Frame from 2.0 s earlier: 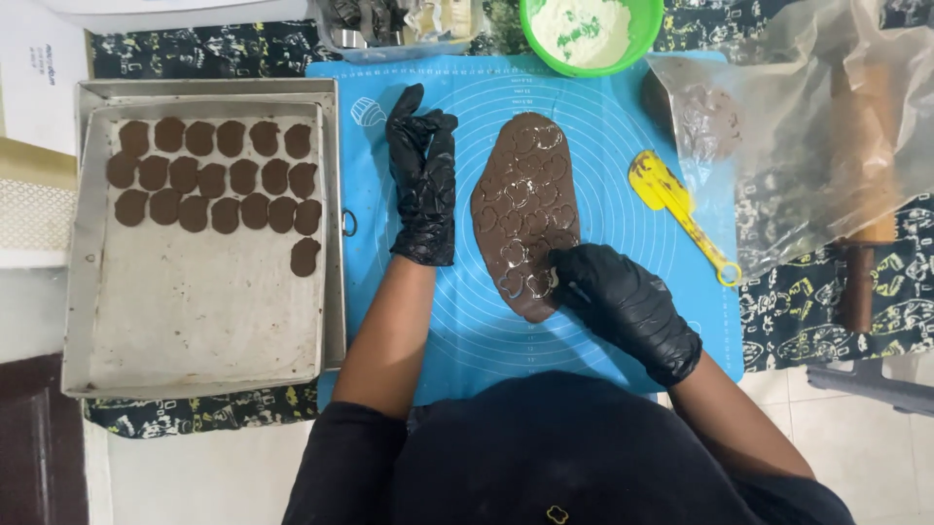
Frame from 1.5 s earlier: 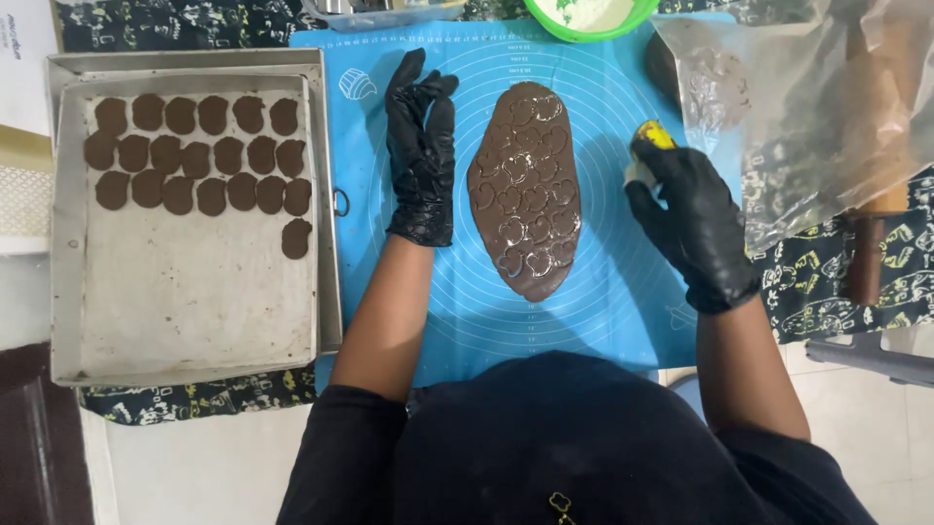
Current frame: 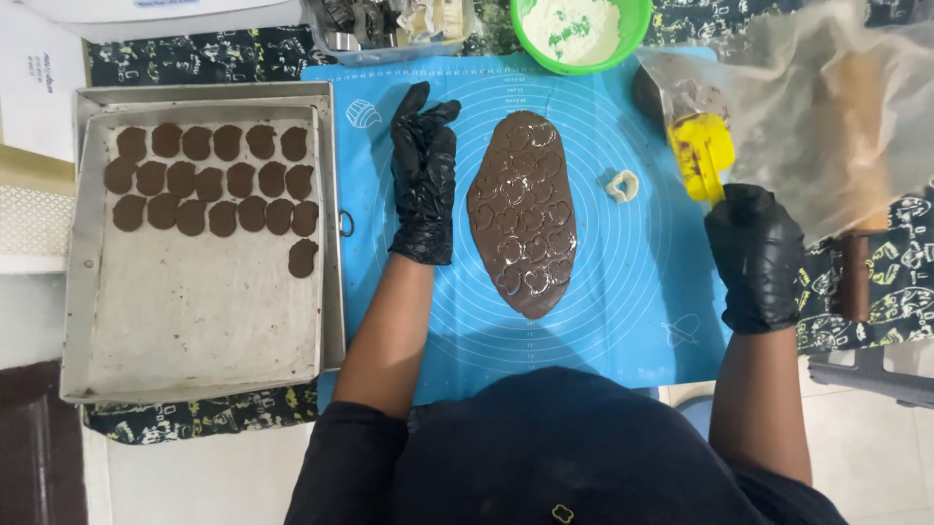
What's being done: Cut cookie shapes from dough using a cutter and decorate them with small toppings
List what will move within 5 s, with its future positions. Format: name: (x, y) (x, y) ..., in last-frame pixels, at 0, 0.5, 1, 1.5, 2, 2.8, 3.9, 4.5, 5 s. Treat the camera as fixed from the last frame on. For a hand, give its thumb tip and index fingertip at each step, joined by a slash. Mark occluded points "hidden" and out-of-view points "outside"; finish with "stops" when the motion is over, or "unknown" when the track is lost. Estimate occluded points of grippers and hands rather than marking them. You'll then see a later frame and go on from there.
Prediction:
yellow plastic spatula: (705, 169) (643, 196) (588, 137) (571, 114) (588, 128) (579, 125) outside (556, 120) (571, 220)
left hand: (400, 121)/(423, 88) (410, 119)/(423, 90) (507, 162)/(500, 110) (555, 197)/(533, 103) (559, 210)/(518, 113) (495, 162)/(452, 103) (447, 153)/(424, 102) (574, 141)/(559, 119) (468, 106)/(449, 96)
right hand: (724, 204)/(722, 191) (673, 224)/(680, 213) (605, 169)/(618, 161) (586, 159)/(600, 134) (595, 172)/(615, 139) (597, 164)/(606, 143) (640, 23)/outside (595, 162)/(575, 159) (609, 248)/(592, 239)

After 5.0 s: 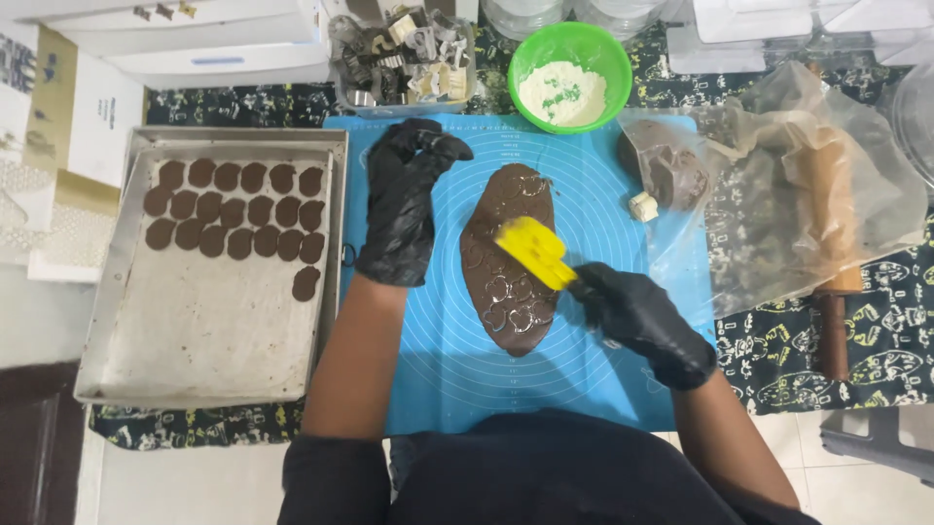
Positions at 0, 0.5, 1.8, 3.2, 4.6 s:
yellow plastic spatula: (544, 260) (589, 288) (589, 288) (561, 170) (561, 171)
left hand: (461, 155)/(443, 146) (592, 183)/(583, 164) (650, 172)/(648, 166) (531, 159)/(531, 139) (521, 171)/(518, 135)
right hand: (580, 288)/(566, 279) (626, 158)/(654, 142) (611, 142)/(636, 138) (585, 218)/(577, 181) (575, 194)/(585, 183)

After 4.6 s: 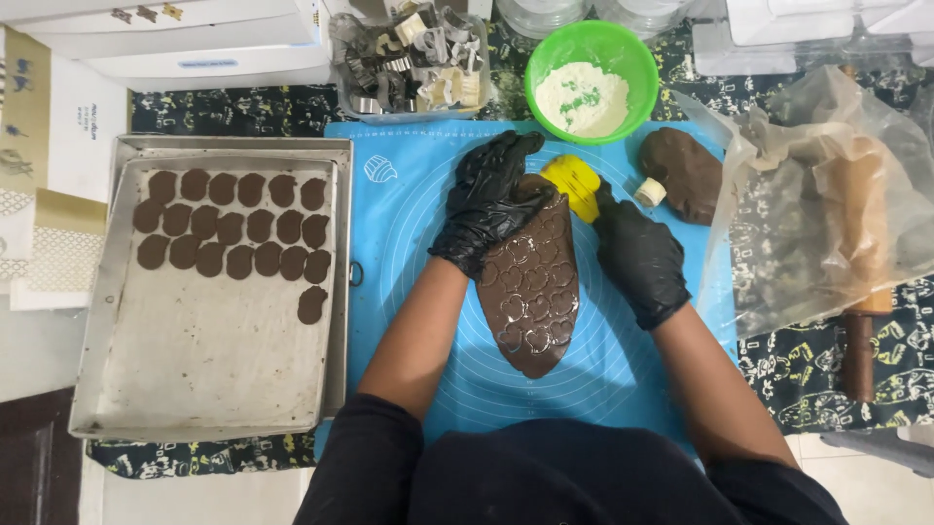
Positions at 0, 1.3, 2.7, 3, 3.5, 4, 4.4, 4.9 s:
yellow plastic spatula: (581, 193) (601, 206) (593, 201) (590, 201) (599, 194) (584, 177) (582, 168) (607, 165)
small ragged chocolate dough cutout: hidden hidden hidden (550, 195) (560, 190) (544, 170) (545, 167) (536, 164)
left hand: (536, 188)/(533, 149) (545, 206)/(529, 146) (535, 164)/(516, 126) (552, 180)/(527, 133) (536, 156)/(525, 126) (535, 155)/(531, 125) (541, 169)/(542, 138) (539, 168)/(527, 132)
right hand: (594, 214)/(604, 201) (628, 229)/(639, 216) (614, 227)/(616, 195) (609, 224)/(616, 192) (612, 215)/(620, 187) (600, 207)/(612, 186) (599, 198)/(616, 183) (625, 202)/(634, 170)

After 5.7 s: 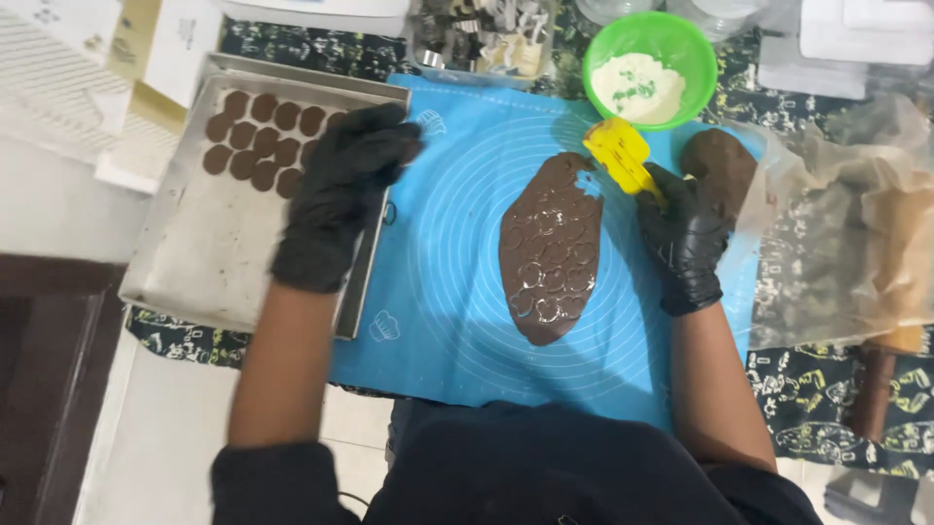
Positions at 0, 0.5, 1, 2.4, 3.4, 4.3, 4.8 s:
yellow plastic spatula: (628, 162) (615, 163) (617, 165) (618, 168) (593, 157) (602, 178) (603, 179)
left hand: (395, 146)/(388, 122) (313, 228)/(295, 188) (308, 215)/(288, 190) (484, 187)/(490, 173) (559, 145)/(549, 118) (556, 149)/(552, 127) (556, 150)/(559, 113)
right hand: (644, 195)/(654, 165) (632, 198)/(644, 175) (635, 198)/(646, 178) (643, 206)/(656, 187) (613, 183)/(629, 165) (631, 190)/(639, 167) (627, 187)/(631, 173)

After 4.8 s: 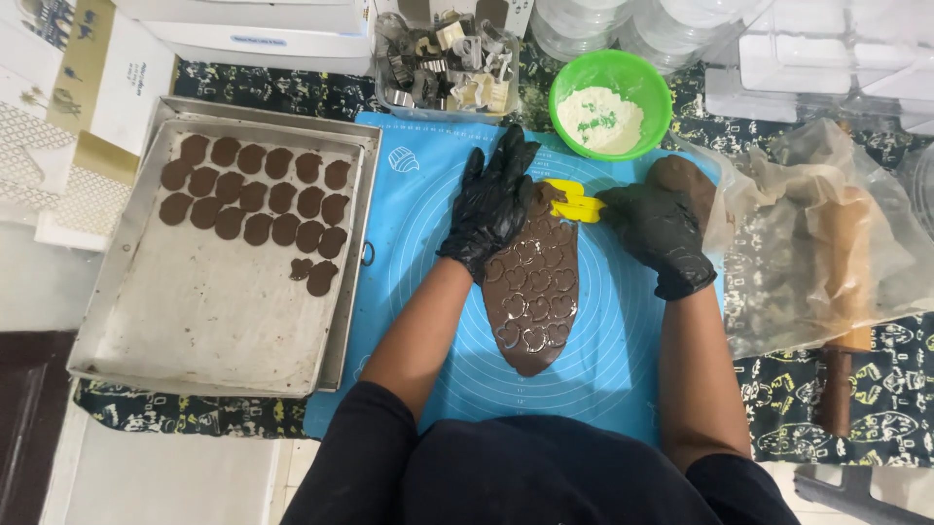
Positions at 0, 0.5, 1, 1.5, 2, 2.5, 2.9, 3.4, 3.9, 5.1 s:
yellow plastic spatula: (578, 206) (594, 185) (580, 192) (586, 196) (583, 197) (576, 197) (572, 197) (573, 198) (679, 173) (599, 230)
rounded chocolate dough cutout: hidden (551, 178) (539, 183) (537, 186) (435, 192) (273, 271) (275, 260) (284, 263) stops
chocolate dough scrap: (549, 193) (563, 167) (551, 173) (558, 173) (555, 177) (549, 179) (546, 180) (548, 181) (649, 138) hidden
left hand: (533, 179)/(534, 144) (508, 170)/(506, 155) (514, 194)/(515, 178) (539, 189)/(520, 177) (447, 232)/(444, 211) (289, 258)/(273, 254) (288, 251)/(268, 254) (264, 265)/(251, 271) (356, 276)/(355, 252) (577, 313)/(571, 223)
right hand: (602, 213)/(604, 199) (616, 204)/(618, 183) (605, 227)/(608, 215) (612, 219)/(614, 196) (605, 223)/(612, 199) (599, 222)/(606, 198) (595, 222)/(605, 203) (596, 222)/(604, 201) (699, 203)/(697, 207) (598, 263)/(613, 267)

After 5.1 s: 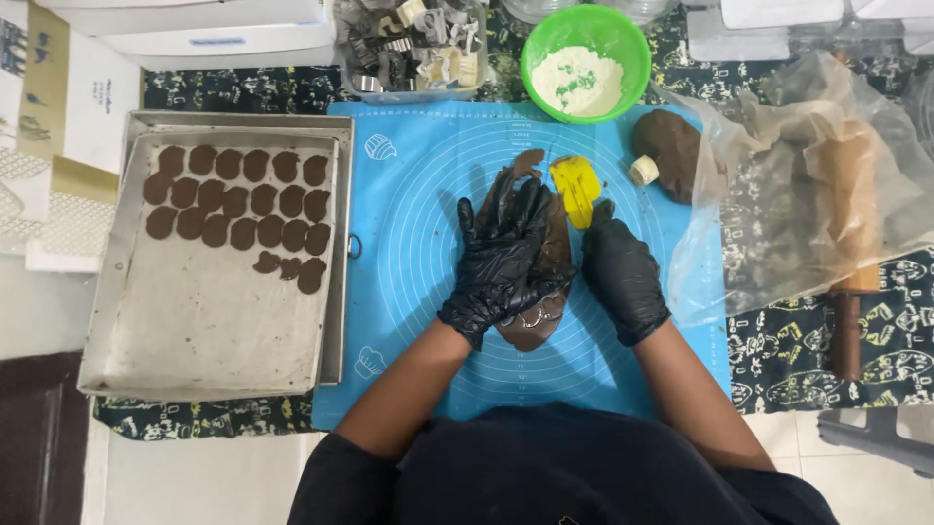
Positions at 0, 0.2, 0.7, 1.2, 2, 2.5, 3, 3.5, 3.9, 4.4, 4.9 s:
yellow plastic spatula: (579, 195) (579, 202) (589, 218) (587, 218) (596, 204) (561, 196) (554, 184) (607, 185) (589, 194) (560, 191) (563, 194)
small torn chocolate dough piece: hidden hidden hidden hidden (558, 190) (526, 181) (523, 155) (515, 155) (508, 154) (499, 153) (499, 153)
left hand: (564, 282)/(548, 191) (564, 277)/(551, 192) (570, 267)/(550, 193) (566, 259)/(536, 185) (547, 236)/(518, 171) (541, 191)/(521, 152) (544, 160)/(526, 136) (527, 162)/(519, 146) (513, 175)/(513, 151) (525, 213)/(528, 167) (522, 206)/(501, 150)
right hand: (580, 229)/(597, 232) (583, 238)/(601, 238) (597, 250)/(614, 248) (598, 240)/(615, 238) (611, 249)/(614, 225) (591, 233)/(590, 215) (570, 226)/(571, 205) (601, 239)/(610, 223) (613, 227)/(614, 204) (574, 227)/(596, 200) (592, 215)/(605, 207)

